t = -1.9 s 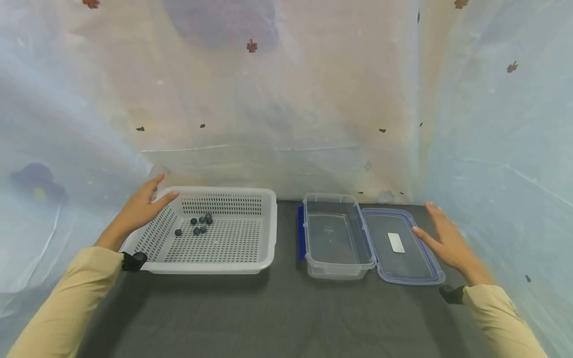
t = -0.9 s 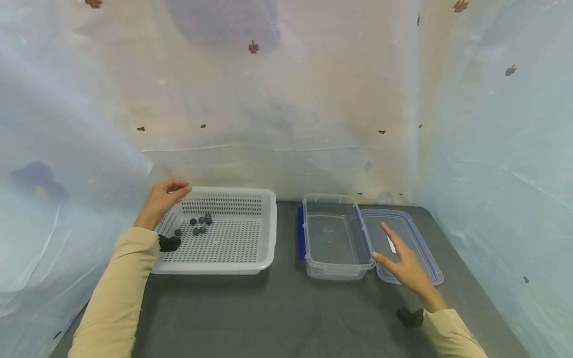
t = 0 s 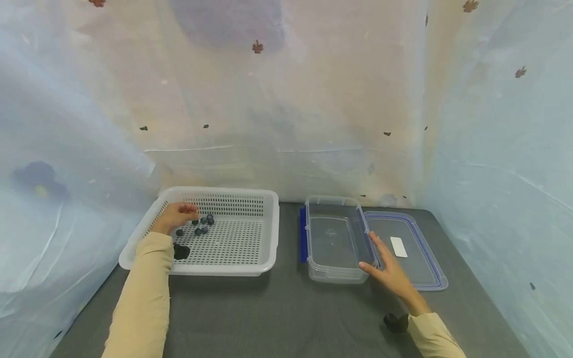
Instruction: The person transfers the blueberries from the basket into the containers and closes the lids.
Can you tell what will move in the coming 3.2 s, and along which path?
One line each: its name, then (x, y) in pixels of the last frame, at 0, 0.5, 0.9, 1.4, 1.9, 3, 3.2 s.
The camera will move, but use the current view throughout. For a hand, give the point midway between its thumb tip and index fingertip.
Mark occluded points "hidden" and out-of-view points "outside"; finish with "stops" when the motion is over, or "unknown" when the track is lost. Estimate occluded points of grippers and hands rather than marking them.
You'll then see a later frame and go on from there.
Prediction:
blueberry: (198, 232) (198, 232) (199, 230) (198, 229) (199, 220) (217, 187) (227, 182)
left hand: (193, 213) (195, 224) (193, 233) (193, 235) (193, 222) (211, 188) (222, 182)

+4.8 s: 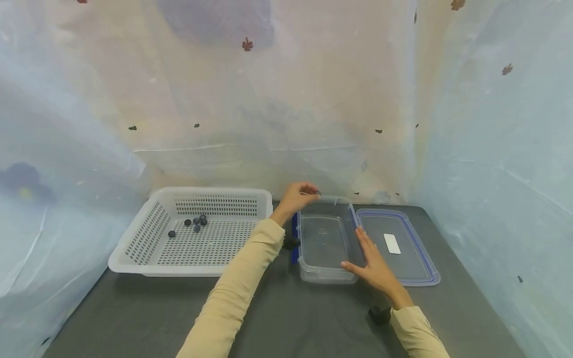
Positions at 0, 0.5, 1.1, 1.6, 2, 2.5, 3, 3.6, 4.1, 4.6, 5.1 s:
blueberry: (319, 193) (328, 208) (333, 222) (333, 233) (330, 244) stops
left hand: (316, 195) (325, 208) (330, 224) (329, 236) (326, 247) (326, 241) (338, 217) (328, 203) (301, 188) (255, 182) (216, 187)

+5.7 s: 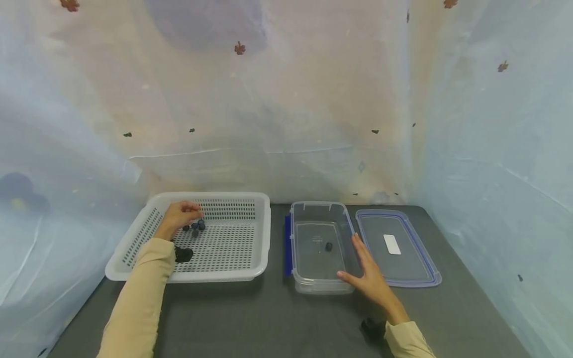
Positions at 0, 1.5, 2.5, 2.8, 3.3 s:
blueberry: (195, 233) (199, 229) (220, 196) (235, 191) (271, 183)
left hand: (196, 212) (194, 232) (216, 194) (230, 189) (267, 184)

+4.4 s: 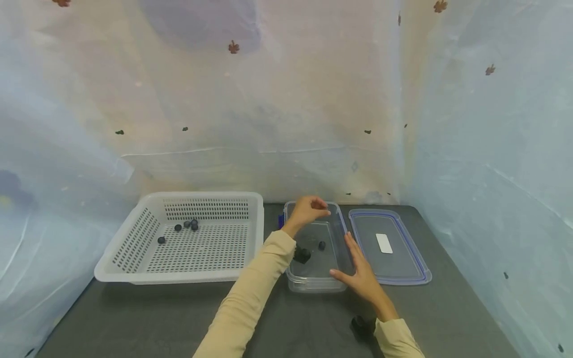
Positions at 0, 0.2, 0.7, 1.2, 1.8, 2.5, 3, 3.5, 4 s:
blueberry: (328, 210) (328, 215) (324, 221) (323, 229) (325, 239) (328, 234) stops
left hand: (325, 211) (325, 215) (321, 222) (320, 232) (318, 239) (326, 220) (330, 203) (317, 194) (289, 187)

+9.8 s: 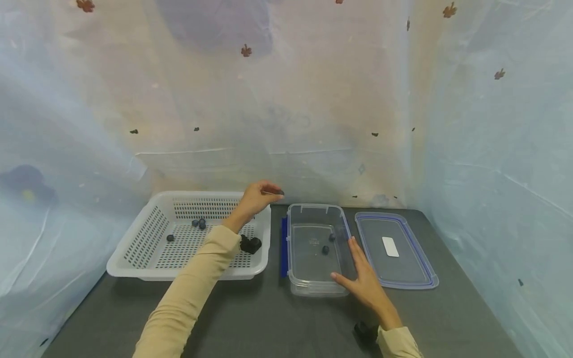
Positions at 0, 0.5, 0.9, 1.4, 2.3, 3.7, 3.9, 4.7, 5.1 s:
blueberry: (282, 193) (309, 198) (320, 203) (324, 216) (318, 237) stops
left hand: (278, 194) (305, 198) (317, 204) (321, 217) (315, 239) (323, 222) (323, 217) (286, 193) (258, 189)

